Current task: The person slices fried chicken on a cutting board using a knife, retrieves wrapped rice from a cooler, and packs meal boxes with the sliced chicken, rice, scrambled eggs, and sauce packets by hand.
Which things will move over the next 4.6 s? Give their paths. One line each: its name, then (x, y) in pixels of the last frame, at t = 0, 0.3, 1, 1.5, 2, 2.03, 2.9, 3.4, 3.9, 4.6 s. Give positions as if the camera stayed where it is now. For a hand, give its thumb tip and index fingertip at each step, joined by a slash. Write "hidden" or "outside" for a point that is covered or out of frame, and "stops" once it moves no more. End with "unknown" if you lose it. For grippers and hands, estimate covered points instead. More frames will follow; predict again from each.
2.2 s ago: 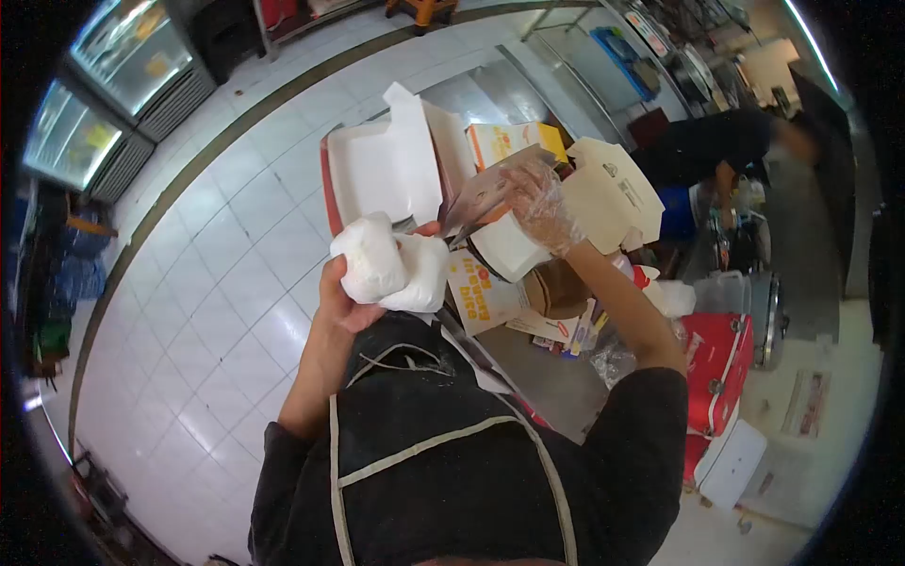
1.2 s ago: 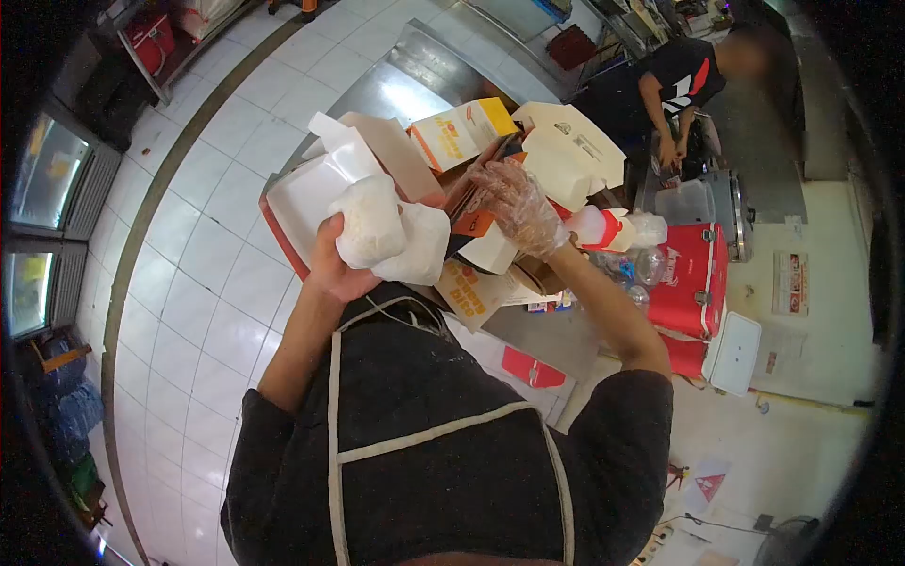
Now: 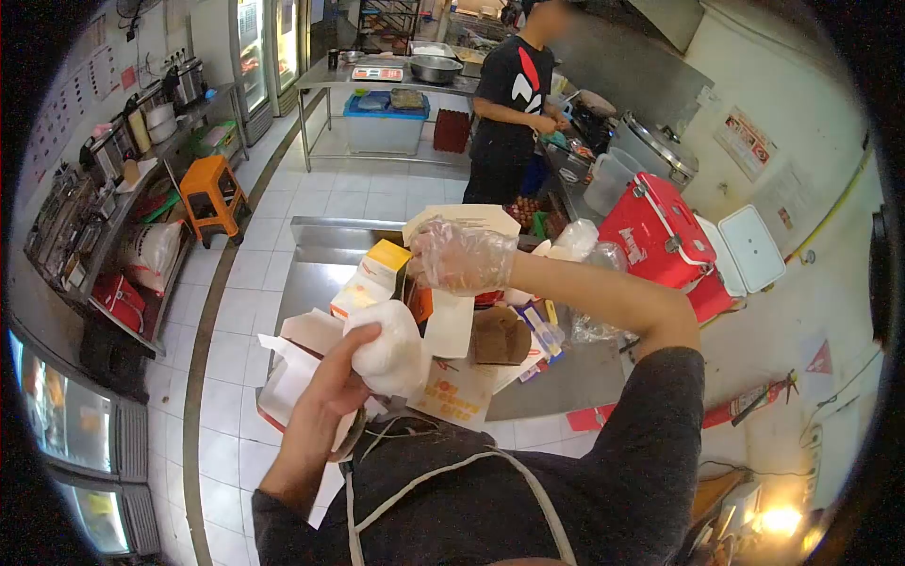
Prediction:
white paper-wrapped rice portion: (385, 347) (375, 336) (298, 325) (454, 475) outside outside hidden hidden hidden hidden
white paper-wrapped rice portion: (413, 371) (398, 367) (335, 348) (478, 513) outside outside hidden hidden hidden hidden
blue and white cardboard meal box: (445, 308) (440, 301) (498, 254) (605, 444) outside outside hidden hidden hidden hidden
blue and white cardboard meal box: hidden hidden (565, 226) (647, 465) outside outside hidden hidden hidden hidden
left hand: (371, 325)/(391, 317) (369, 313)/(388, 310) (270, 313)/(335, 292) (450, 481)/(496, 469) outside outside unknown
right hand: (433, 276)/(431, 267) (426, 270)/(422, 267) (658, 238)/(665, 217) (675, 518)/(673, 525) unknown

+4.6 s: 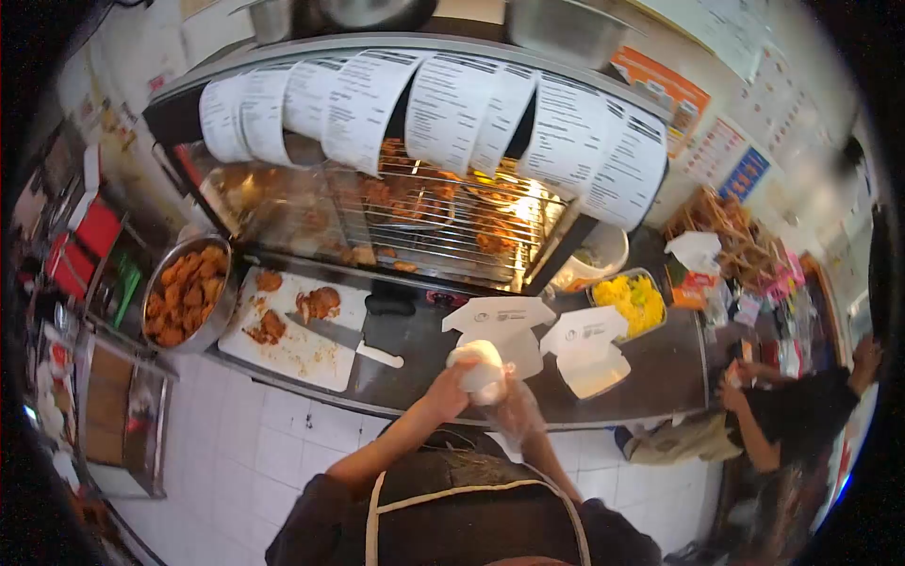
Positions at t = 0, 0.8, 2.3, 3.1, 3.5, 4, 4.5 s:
white paper-wrapped rice portion: (489, 392) (597, 374) (573, 380) stops
blue and white cardboard meal box: (503, 340) (503, 340) (471, 359) stops
left hand: (474, 376)/(479, 361) (494, 350)/(495, 350) (238, 142)/(231, 119) (259, 172)/(259, 151) (359, 407)/(369, 402) (298, 467)/(299, 465) (242, 454)/(243, 451)
right hand: (510, 373)/(500, 367) (575, 362)/(578, 355) (458, 394)/(462, 390) (454, 389)/(456, 387) (431, 387)/(431, 379) (349, 393)/(347, 381) (242, 358)/(260, 325)

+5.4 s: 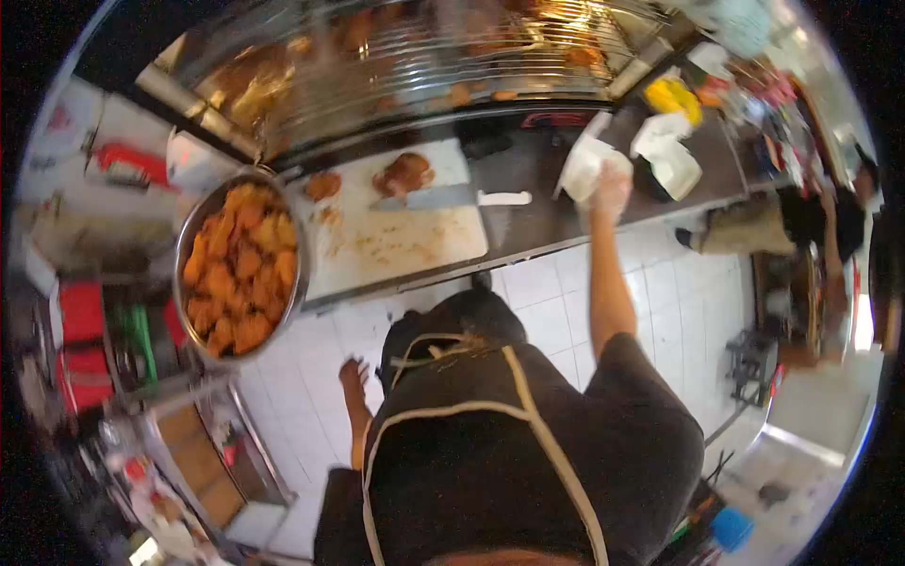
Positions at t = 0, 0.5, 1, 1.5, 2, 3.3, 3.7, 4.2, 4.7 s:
sliced fried chicken portion: (404, 175) (406, 171) (403, 156) (396, 165) (498, 216) (662, 165) (670, 161) stops
left hand: (355, 360)/(354, 355) (380, 379)/(379, 373) (379, 411)/(379, 408) (359, 406)/(353, 397) (402, 384)/(401, 381) (464, 192)/(453, 177) (473, 192)/(468, 175) (461, 168)/(461, 160) (668, 147)/(659, 121)
right hand: (595, 179)/(598, 173) (378, 188)/(395, 158) (382, 167)/(386, 153) (376, 170)/(380, 160) (502, 189)/(496, 201) (693, 153)/(689, 154) (693, 156)/(690, 158) (637, 143)/(633, 140) (676, 152)/(676, 151)

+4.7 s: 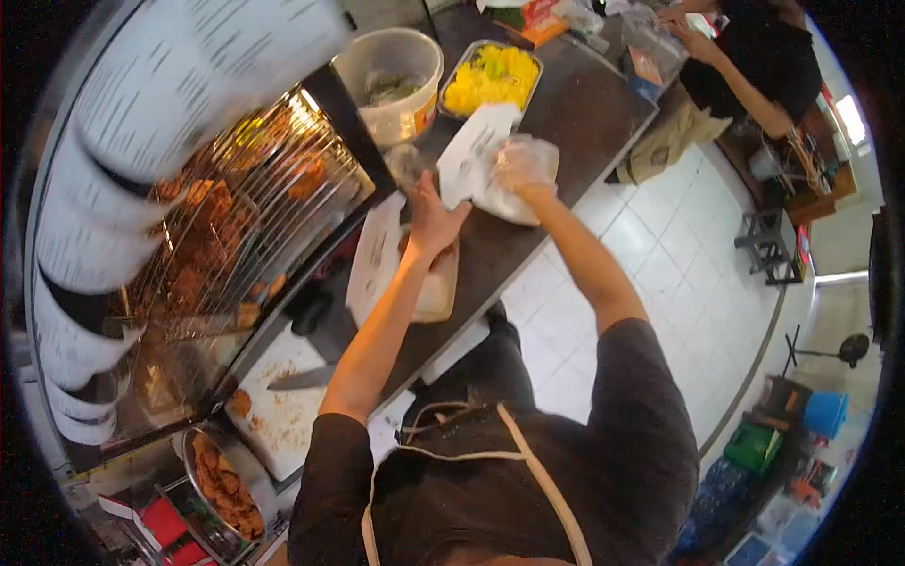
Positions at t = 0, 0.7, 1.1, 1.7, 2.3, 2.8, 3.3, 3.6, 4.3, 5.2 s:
white paper-wrapped rice portion: (433, 294) (433, 294) (433, 294) (433, 294) (433, 294) (433, 294) (433, 294) (433, 294) (434, 282) (492, 228)
white paper-wrapped rice portion: (511, 194) (511, 194) (527, 188) (527, 185) (530, 176) (533, 177) (531, 178) (530, 179) (530, 179) (539, 172)
blue and white cardboard meal box: (403, 269) (403, 269) (403, 269) (403, 269) (403, 269) (403, 269) (403, 269) (403, 269) (419, 255) (487, 207)
blue and white cardboard meal box: (501, 173) (521, 172) (530, 170) (531, 166) (533, 155) (545, 154) (542, 150) (538, 154) (538, 154) (548, 148)
sliced fried chicken portion: (425, 249) (425, 249) (425, 249) (425, 249) (425, 249) (425, 249) (425, 249) (425, 249) (436, 243) (515, 199)
sliced fried chicken portion: (521, 162) (521, 162) (540, 166) (535, 161) (542, 159) (549, 163) (554, 162) (551, 167) (551, 167) (564, 154)
left hand: (459, 204)/(429, 177) (483, 222)/(472, 210) (504, 193)/(500, 190) (514, 207)/(508, 196) (515, 190)/(502, 180) (515, 198)/(517, 176) (478, 282)/(473, 269) (411, 348)/(394, 334) (401, 308)/(389, 298) (478, 242)/(467, 222)
right hand: (503, 166)/(505, 162) (536, 218)/(537, 212) (553, 211)/(554, 206) (548, 210)/(553, 206) (539, 206)/(547, 197) (537, 206)/(544, 203) (515, 204)/(523, 201) (444, 320)/(442, 303) (451, 307)/(453, 298) (544, 196)/(545, 188)

